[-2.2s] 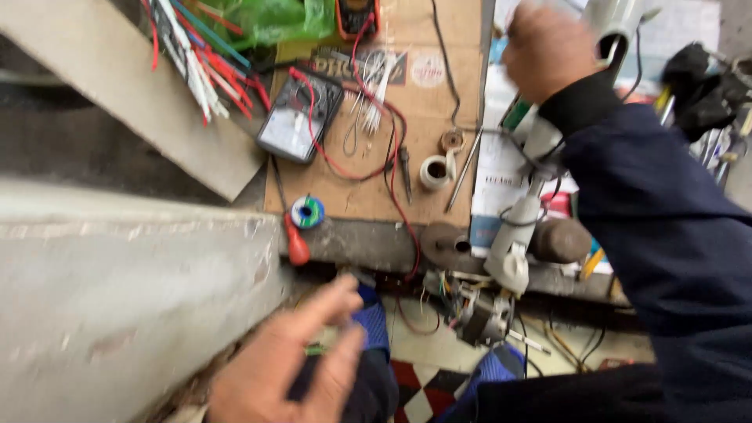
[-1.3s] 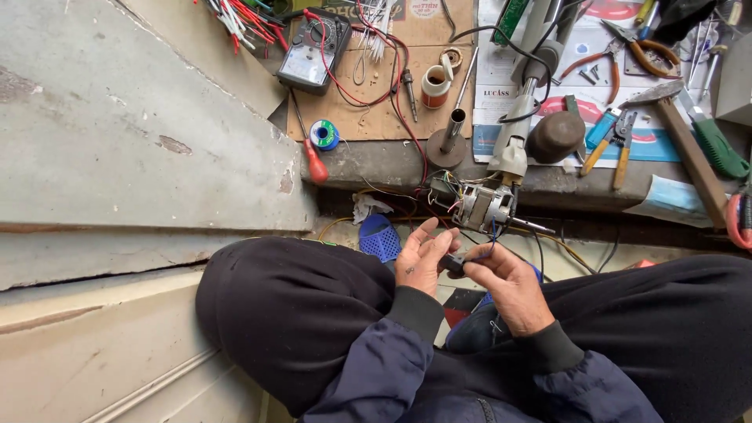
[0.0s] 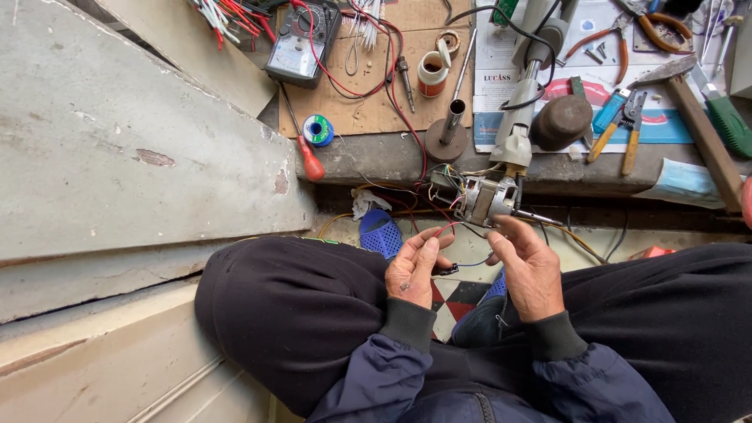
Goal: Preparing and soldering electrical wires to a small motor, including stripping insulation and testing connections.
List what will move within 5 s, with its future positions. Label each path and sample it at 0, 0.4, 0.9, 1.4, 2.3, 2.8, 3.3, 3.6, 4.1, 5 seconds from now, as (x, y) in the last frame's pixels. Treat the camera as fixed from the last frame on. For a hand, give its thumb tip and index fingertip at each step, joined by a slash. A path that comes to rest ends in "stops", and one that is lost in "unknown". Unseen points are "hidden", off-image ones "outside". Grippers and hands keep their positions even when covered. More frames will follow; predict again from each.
yellow-handled wire stripper: (623, 127) (623, 127) (623, 127) (623, 127) (623, 127) (623, 127) (623, 127) (623, 127) (623, 127) outside
black capacitor with red and blue leads: (447, 269) (448, 275) (452, 314) (450, 319) (446, 326) (463, 274) (445, 281) (440, 277) (453, 280) (491, 237)
left hand: (435, 241)/(438, 229) (440, 243)/(445, 234) (456, 248)/(462, 243) (461, 244)/(464, 245) (461, 248)/(461, 244) (423, 218)/(428, 213) (431, 230)/(433, 224) (439, 225)/(438, 217) (449, 222)/(455, 215) (509, 167)/(505, 157)
right hand: (491, 234)/(494, 217) (463, 240)/(462, 227) (468, 244)/(468, 244) (470, 227)/(466, 233) (479, 232)/(473, 230) (487, 235)/(472, 238) (466, 263)/(461, 253) (468, 251)/(462, 244) outside outside

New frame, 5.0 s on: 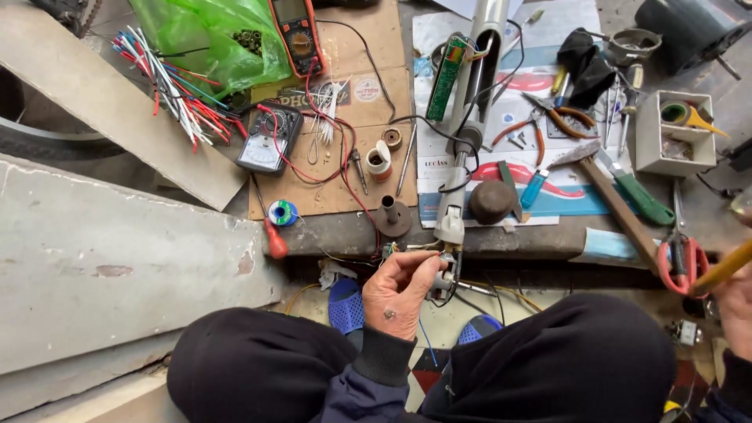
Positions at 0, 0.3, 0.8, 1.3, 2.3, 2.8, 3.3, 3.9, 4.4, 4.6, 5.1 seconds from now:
yellow-handled wire stripper: (719, 270) (523, 285) (403, 307) (389, 312) (538, 272) (536, 280) (478, 298) (472, 292) (465, 292) stops
black capacitor with red and blue leads: (423, 334) (408, 365) hidden hidden hidden (475, 291) (423, 329) (431, 316) (431, 318) (430, 313) (432, 309)
left hand: (436, 268)/(433, 257) (425, 288)/(424, 278) (375, 301)/(373, 292) (371, 300)/(371, 291) (516, 250)/(512, 244) (486, 246)/(488, 239) (444, 271)/(441, 258) (441, 270)/(441, 259) (439, 268)/(439, 257) stops
right hand: (723, 263)/(734, 212) (550, 294)/(502, 264) (414, 327)/(405, 283) (404, 336)/(393, 288) (526, 287)/(530, 247) (527, 295)/(514, 269) (478, 318)/(476, 269) (470, 312)/(468, 273) (467, 313)/(464, 267) (465, 308)/(467, 261) (474, 302)/(470, 259)

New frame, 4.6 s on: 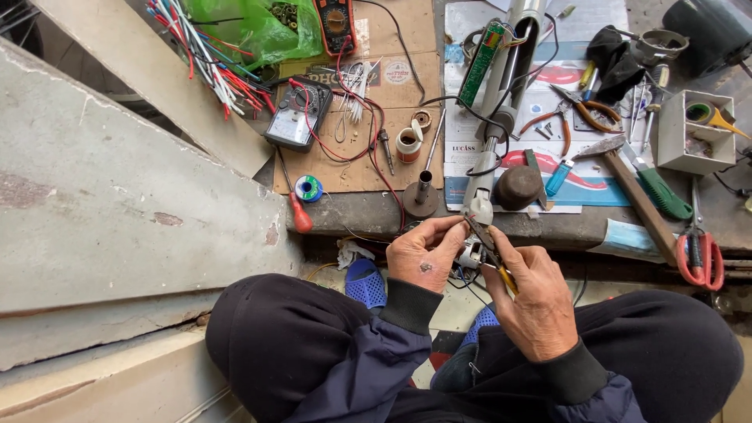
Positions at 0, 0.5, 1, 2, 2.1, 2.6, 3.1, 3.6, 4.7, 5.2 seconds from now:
yellow-handled wire stripper: (493, 253) (486, 252) (486, 250) (486, 256) (484, 258) (536, 290) (617, 162) (596, 167) stops
black capacitor with red and blue leads: (458, 274) (458, 271) (454, 273) (448, 301) (446, 306) (455, 343) (420, 322) (414, 304) hidden hidden
left hand: (464, 231)/(464, 220) (463, 232)/(462, 222) (461, 236)/(458, 226) (459, 244)/(461, 245) (457, 246)/(460, 245) (465, 276)/(473, 276) (411, 280)/(414, 278) (410, 268)/(410, 267) (437, 248)/(433, 243) (419, 252)/(418, 248)
right hand: (488, 274)/(493, 228) (495, 271)/(495, 227) (508, 273)/(498, 229) (502, 275)/(491, 240) (501, 277)/(489, 241) (523, 283)/(524, 293) (580, 183)/(615, 177) (434, 257)/(426, 246) (449, 245)/(450, 242) (433, 243)/(429, 234)

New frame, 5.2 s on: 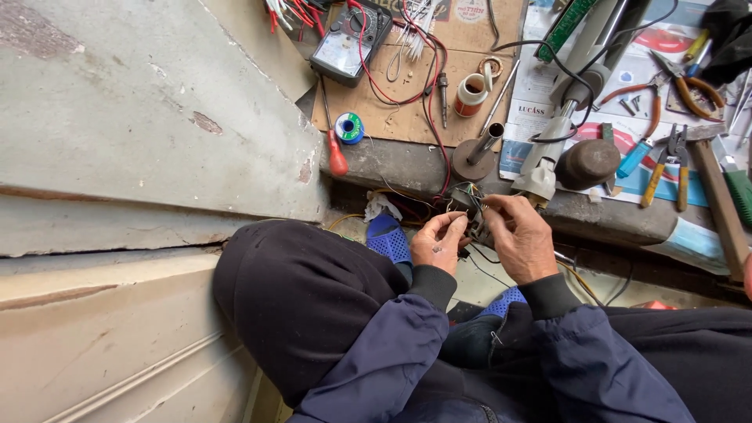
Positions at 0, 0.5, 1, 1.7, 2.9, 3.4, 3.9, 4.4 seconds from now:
yellow-handled wire stripper: (670, 163) (670, 163) (670, 163) (670, 163) (697, 186) (533, 253) (518, 246) (520, 246)
left hand: (467, 219)/(465, 215) (461, 222)/(454, 217) (459, 221)/(452, 217) (457, 219)/(452, 217) (484, 222)/(482, 211) (493, 222)/(492, 216) (501, 222)/(496, 218) (500, 221)/(496, 218)
right hand: (488, 212)/(484, 201) (484, 218)/(479, 210) (482, 218)/(478, 213) (474, 218)/(478, 214) (706, 171)/(710, 175) (533, 274)/(552, 243) (513, 267)/(537, 242) (514, 267)/(536, 241)

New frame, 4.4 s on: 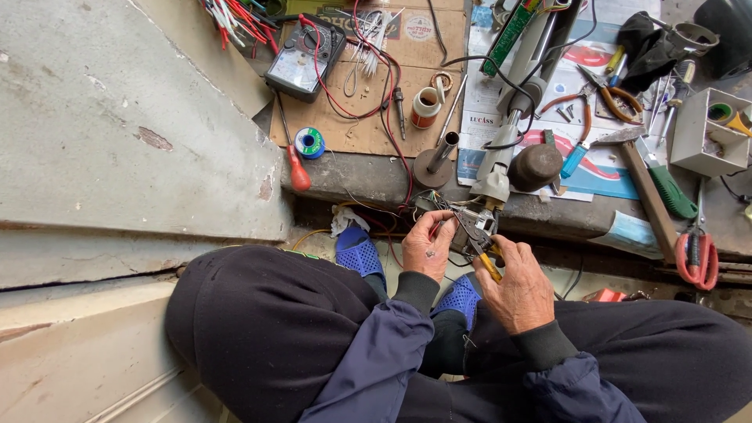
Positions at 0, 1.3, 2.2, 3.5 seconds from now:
yellow-handled wire stripper: (479, 244) (484, 240) (643, 173) (655, 187)
left hand: (459, 221)/(456, 219) (461, 222)/(455, 218) (452, 218)/(451, 216) (421, 229)/(412, 202)
right hand: (476, 265)/(494, 239) (489, 258)/(500, 236) (626, 178)/(644, 190) (422, 286)/(417, 282)

